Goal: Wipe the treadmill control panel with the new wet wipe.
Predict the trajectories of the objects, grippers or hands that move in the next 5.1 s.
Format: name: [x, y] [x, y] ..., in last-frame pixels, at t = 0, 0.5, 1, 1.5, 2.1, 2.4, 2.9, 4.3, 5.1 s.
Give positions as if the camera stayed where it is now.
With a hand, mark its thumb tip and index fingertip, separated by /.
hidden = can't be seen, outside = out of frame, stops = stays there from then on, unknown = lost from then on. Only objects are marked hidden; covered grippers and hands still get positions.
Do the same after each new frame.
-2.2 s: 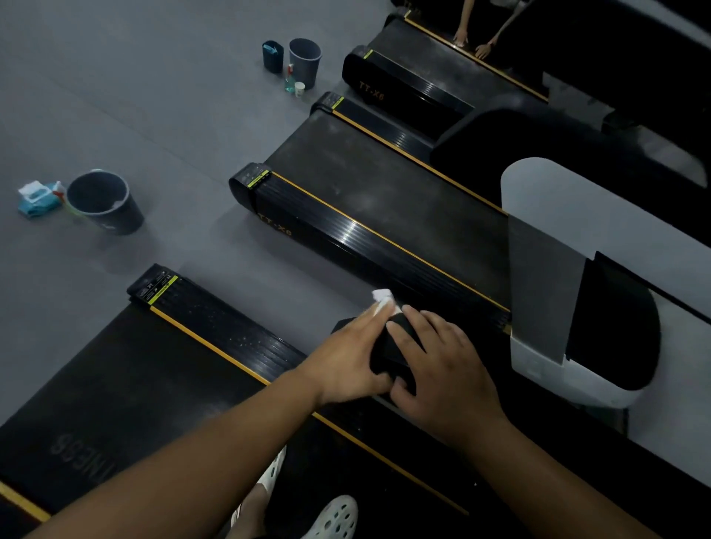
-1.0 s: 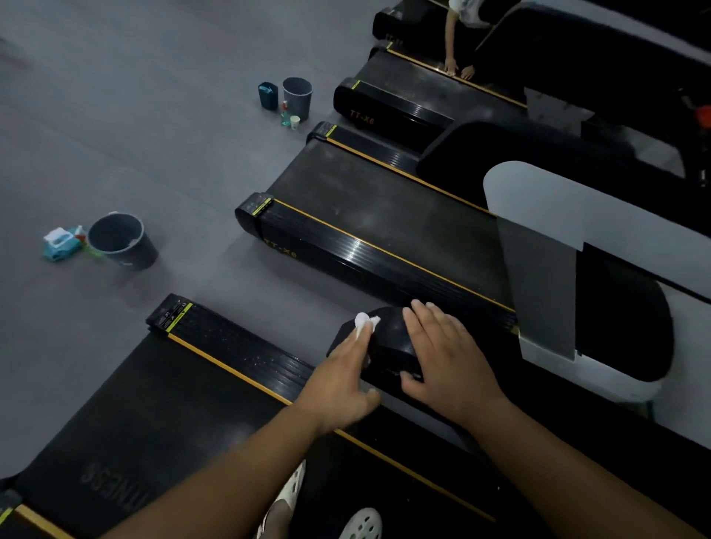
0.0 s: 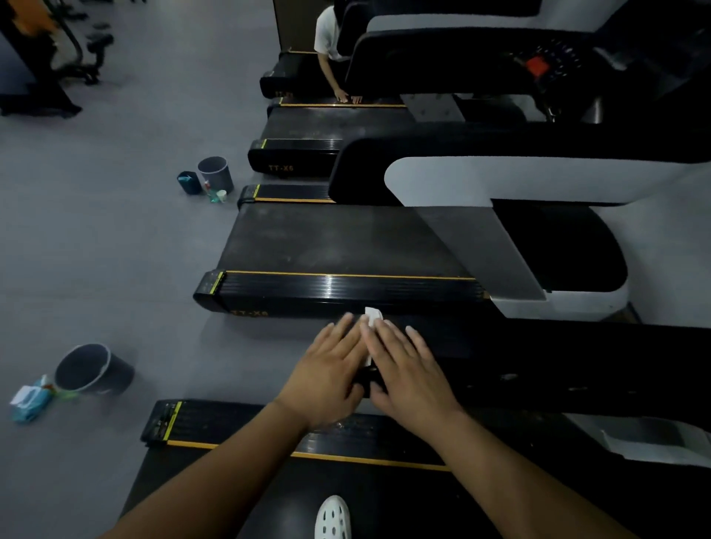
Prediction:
white wet wipe: [372, 322] [367, 332] [369, 338] [368, 350] [359, 368] [374, 369] [346, 362] [320, 386] [326, 382]
left hand: [356, 383]/[372, 323] [336, 393]/[353, 334] [305, 395]/[341, 345] [329, 388]/[335, 347] [331, 387]/[324, 356] [330, 390]/[323, 359] [332, 393]/[321, 359] [327, 397]/[321, 362] [324, 387]/[321, 363]
right hand: [376, 392]/[370, 322] [369, 387]/[366, 328] [365, 385]/[365, 342] [353, 382]/[368, 357] [333, 387]/[365, 359] [354, 388]/[380, 368] [335, 387]/[352, 367] [337, 403]/[329, 382] [345, 391]/[342, 378]

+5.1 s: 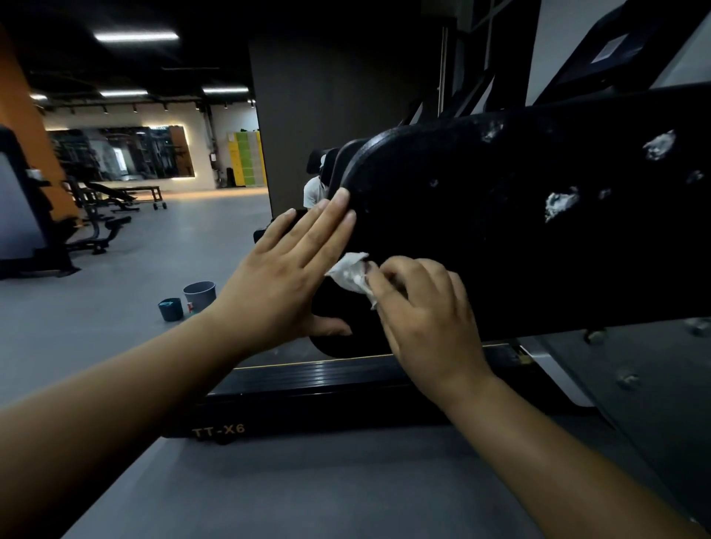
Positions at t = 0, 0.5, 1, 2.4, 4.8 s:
white wet wipe: [352, 273] [364, 304] [360, 297] [384, 257] [491, 114]
left hand: [345, 323]/[343, 207] [357, 317]/[343, 209] [356, 313]/[341, 208] [337, 322]/[344, 220] [454, 246]/[432, 145]
right hand: [388, 289]/[378, 257] [371, 350]/[372, 297] [357, 346]/[367, 287] [389, 317]/[402, 254] [472, 193]/[493, 134]

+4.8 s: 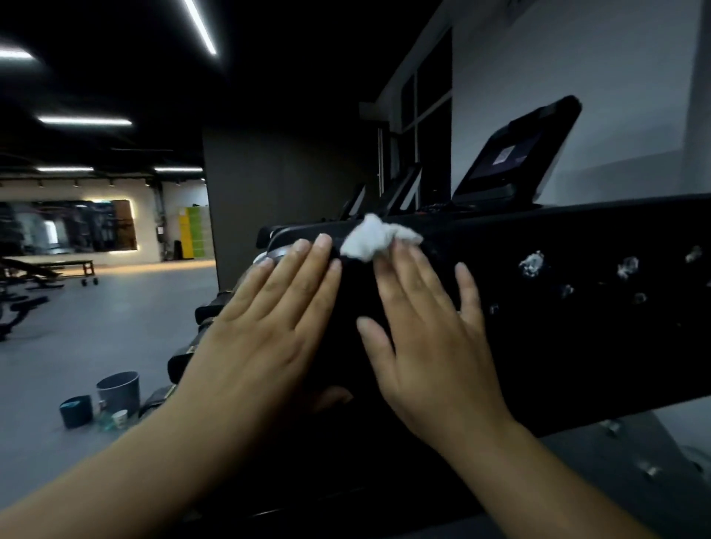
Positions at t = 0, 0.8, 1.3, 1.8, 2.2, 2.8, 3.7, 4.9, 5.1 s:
white wet wipe: [375, 238] [406, 261] [414, 251] [408, 319] [429, 323] [436, 389] [445, 338] [457, 323] [449, 353]
left hand: [350, 373]/[325, 264] [373, 389]/[342, 264] [363, 395]/[343, 264] [382, 389]/[357, 276] [388, 415]/[369, 289] [393, 432]/[375, 303] [421, 406]/[401, 303] [424, 422]/[397, 306] [425, 423]/[398, 308]
right hand: [364, 316]/[382, 254] [390, 321]/[403, 251] [383, 307]/[404, 242] [386, 389]/[390, 315] [427, 382]/[433, 311] [425, 463]/[432, 385] [421, 415]/[436, 337] [456, 358]/[440, 320] [465, 356]/[447, 339]

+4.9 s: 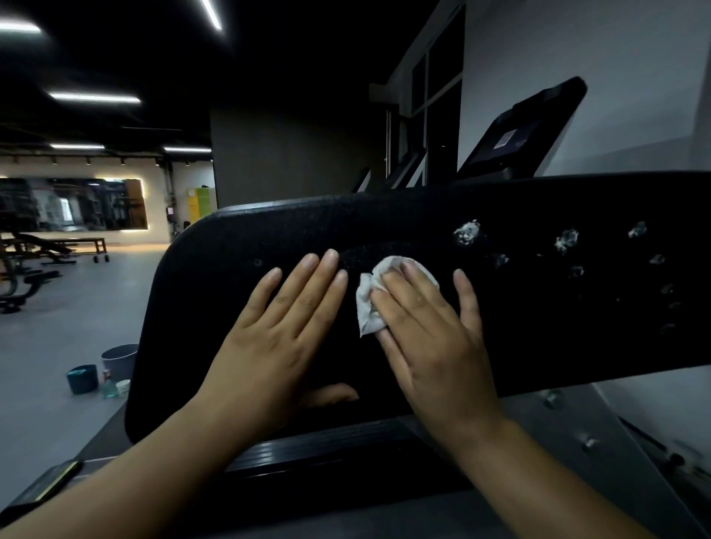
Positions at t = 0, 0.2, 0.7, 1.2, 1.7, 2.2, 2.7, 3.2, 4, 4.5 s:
white wet wipe: [388, 288] [372, 314] [371, 286] [388, 307] [382, 289] [406, 339] [419, 341] [394, 321] [423, 241] [446, 215]
left hand: [353, 380]/[332, 270] [353, 381]/[334, 272] [353, 381]/[334, 273] [353, 379]/[335, 273] [348, 374]/[333, 274] [349, 389]/[335, 281] [352, 388]/[334, 279] [352, 388]/[336, 281] [373, 371]/[353, 257] [404, 336]/[376, 235]
right hand: [384, 321]/[373, 284] [387, 317]/[371, 300] [389, 304]/[379, 270] [374, 369]/[385, 302] [351, 358]/[376, 288] [392, 397]/[410, 333] [378, 404]/[415, 339] [382, 382]/[397, 317] [410, 300]/[428, 241] [409, 272]/[436, 217]

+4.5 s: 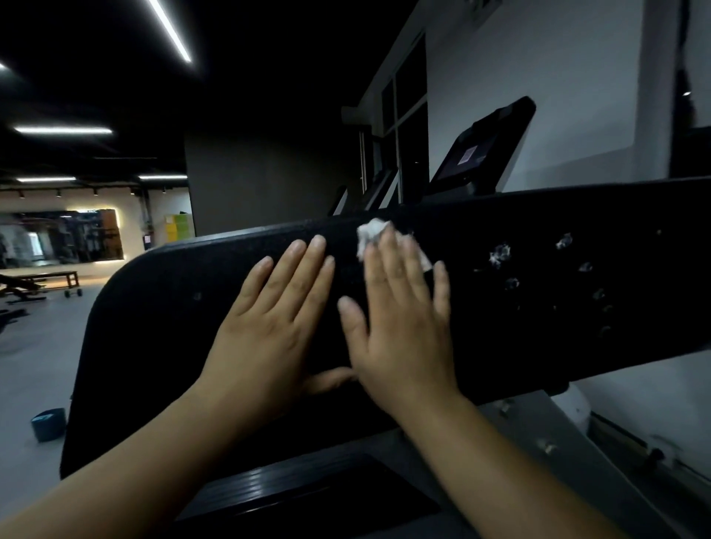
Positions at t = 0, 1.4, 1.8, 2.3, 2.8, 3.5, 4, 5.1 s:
white wet wipe: [381, 239] [403, 243] [396, 273] [426, 234] [407, 228] [410, 274] [427, 345] [463, 341]
left hand: [349, 360]/[317, 261] [371, 353]/[335, 253] [370, 353]/[336, 253] [371, 359]/[338, 255] [369, 356]/[338, 256] [364, 341]/[356, 269] [360, 339]/[361, 276] [365, 353]/[372, 292]
right hand: [348, 296]/[374, 241] [364, 302]/[393, 248] [375, 338]/[394, 275] [392, 284]/[420, 227] [367, 289]/[391, 232] [373, 331]/[395, 271] [409, 400]/[426, 339] [432, 389]/[459, 334]

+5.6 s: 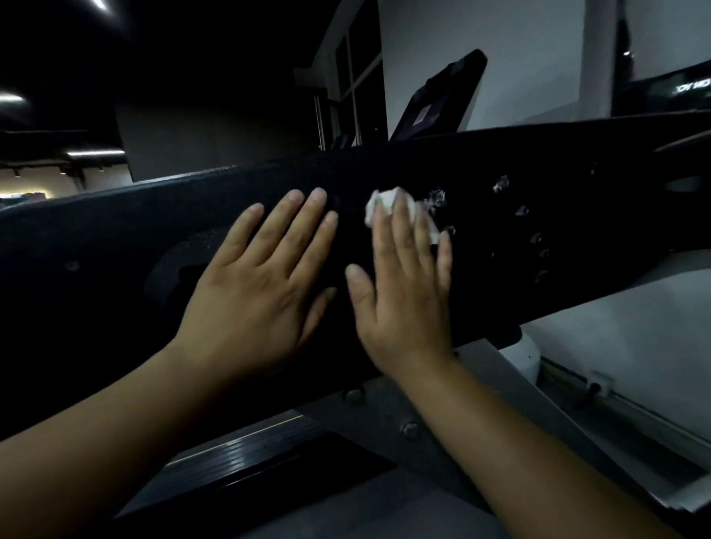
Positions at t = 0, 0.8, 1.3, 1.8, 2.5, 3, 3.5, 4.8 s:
white wet wipe: [394, 210] [411, 233] [461, 162] [453, 221] [453, 218] [478, 291] [474, 287] [509, 184]
left hand: [326, 278]/[320, 206] [369, 258]/[365, 191] [385, 251]/[378, 186] [398, 254]/[395, 192] [399, 266]/[404, 208] [406, 298]/[420, 246] [403, 311]/[421, 261] [440, 291]/[423, 189]
right hand: [357, 259]/[385, 202] [396, 292]/[402, 232] [438, 210]/[457, 161] [429, 280]/[449, 216] [417, 276]/[434, 214] [450, 336]/[472, 279] [436, 331]/[465, 276] [487, 222]/[497, 175]

